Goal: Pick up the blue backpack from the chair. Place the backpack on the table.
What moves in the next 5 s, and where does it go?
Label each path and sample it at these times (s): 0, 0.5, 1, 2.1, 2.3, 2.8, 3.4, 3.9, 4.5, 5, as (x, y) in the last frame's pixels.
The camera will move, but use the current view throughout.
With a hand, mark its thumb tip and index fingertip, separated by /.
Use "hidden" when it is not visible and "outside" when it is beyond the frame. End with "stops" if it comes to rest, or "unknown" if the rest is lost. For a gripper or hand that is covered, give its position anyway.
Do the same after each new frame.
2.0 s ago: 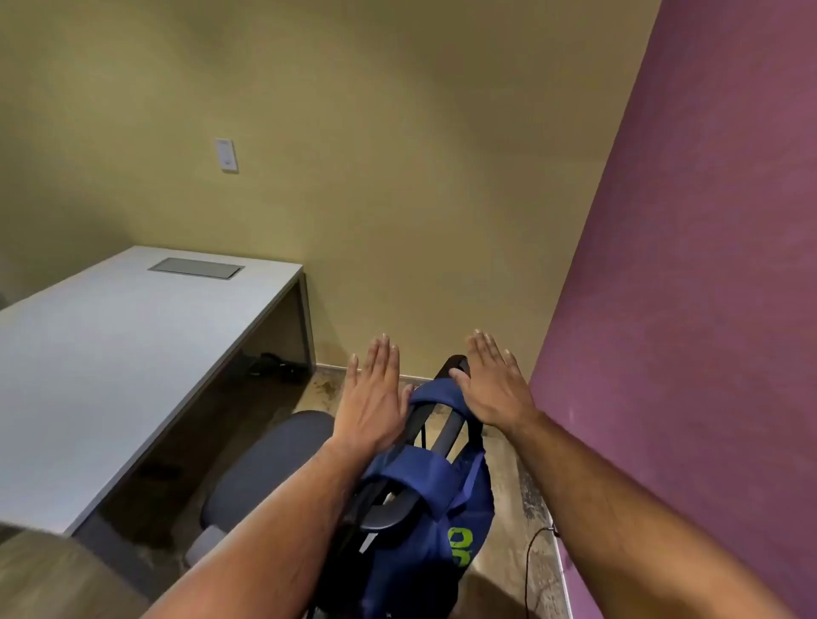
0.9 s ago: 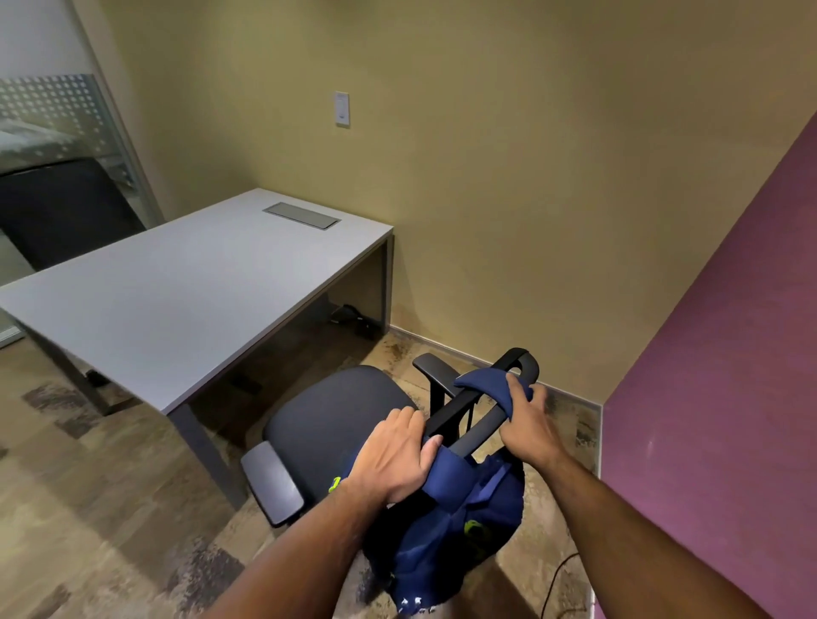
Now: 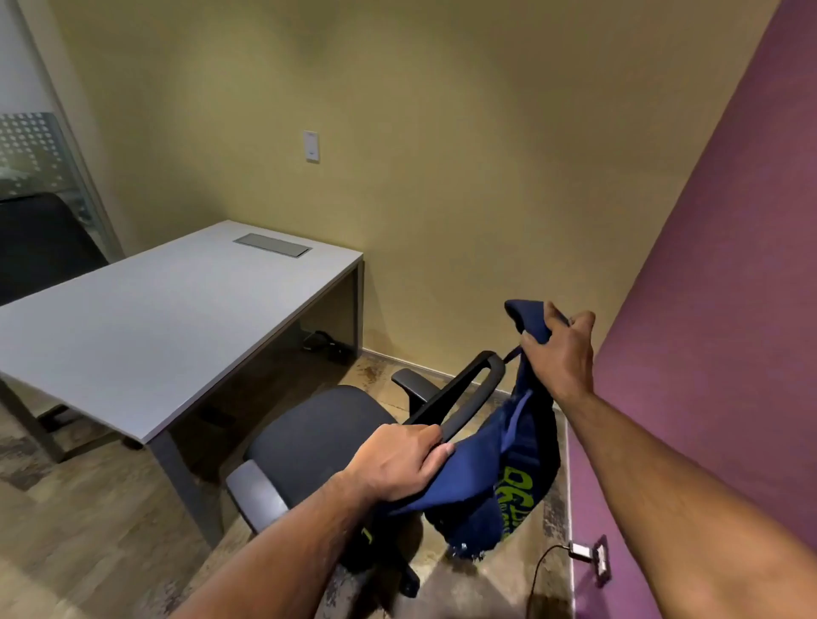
blue backpack with green lettering: (495, 466) (588, 473) (605, 478) (564, 334) (543, 321) (510, 286) (459, 270) (417, 247) (372, 200) (334, 192)
left hand: (451, 442)/(431, 449) (577, 427)/(536, 373) (598, 365)/(598, 367) (552, 257)/(555, 262) (532, 250)/(534, 255) (490, 237)/(489, 240) (435, 222)/(433, 223) (390, 205)/(388, 208) (337, 150)/(337, 149) (305, 132)/(304, 133)
right hand: (523, 334)/(549, 305) (617, 293)/(654, 263) (678, 317)/(678, 325) (629, 267)/(616, 269) (599, 255)/(590, 256) (541, 229)/(535, 230) (473, 210)/(468, 213) (425, 192)/(420, 193) (372, 137)/(374, 141) (337, 131)/(341, 137)

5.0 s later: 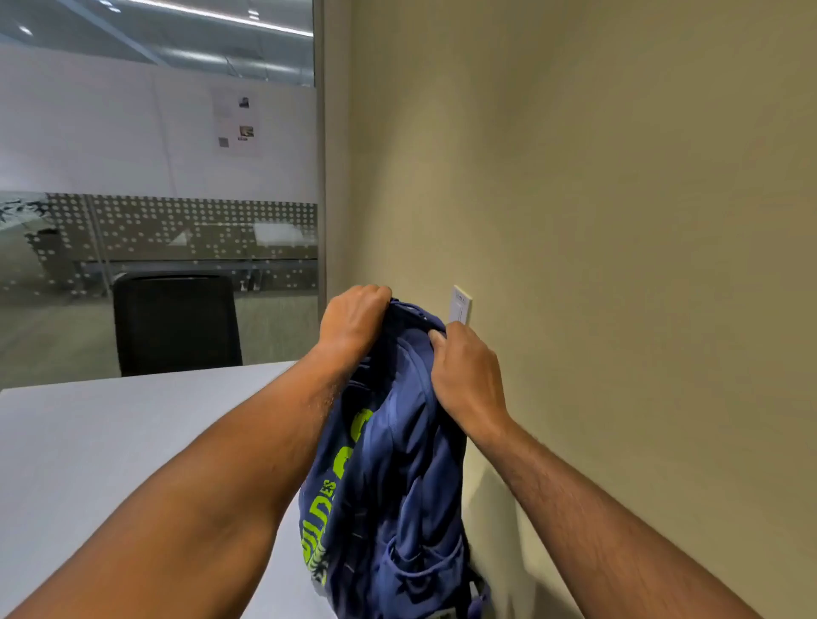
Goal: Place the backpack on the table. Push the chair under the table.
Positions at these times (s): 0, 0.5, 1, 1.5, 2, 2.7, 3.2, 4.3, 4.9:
blue backpack with green lettering: (387, 466) (409, 449) (404, 456) (402, 436) stops
left hand: (374, 305)/(376, 305) (418, 323)/(424, 320) (410, 344)/(421, 319) (400, 381)/(399, 343) (380, 507)/(365, 444) outside/(299, 610) outside unknown
right hand: (436, 331)/(444, 349) (464, 361)/(467, 368) (443, 364)/(466, 338) (452, 394)/(478, 362) (461, 507)/(498, 439) outside outside unknown

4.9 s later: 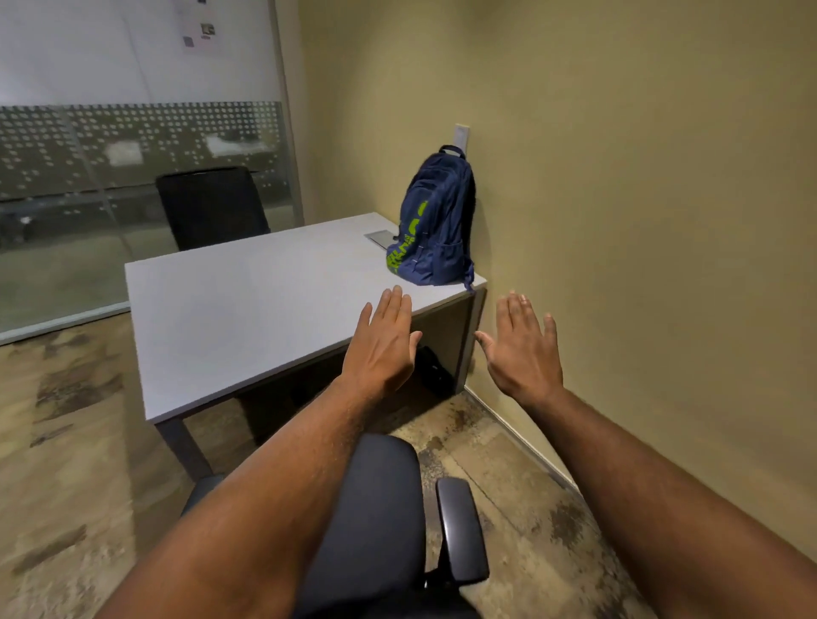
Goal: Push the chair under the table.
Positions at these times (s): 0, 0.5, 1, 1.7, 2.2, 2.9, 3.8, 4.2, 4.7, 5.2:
black office chair with armrests: (370, 536) (370, 536) (370, 536) outside outside (276, 546) (369, 393) (376, 360) (381, 326) (386, 312)
left hand: (416, 330)/(404, 294) (326, 449)/(321, 394) outside/(237, 552) outside/(205, 590) (186, 614)/(207, 541) (252, 500)/(264, 456) (342, 363)/(334, 347) (351, 332)/(340, 319) (361, 306)/(344, 292) (369, 286)/(349, 282)
right hand: (482, 328)/(507, 296) (386, 469)/(428, 418) outside/(380, 552) outside/(360, 586) (306, 616)/(341, 563) (350, 497)/(370, 473) (405, 352)/(411, 346) (410, 323)/(410, 324) (409, 292)/(405, 288) (406, 273)/(401, 272)

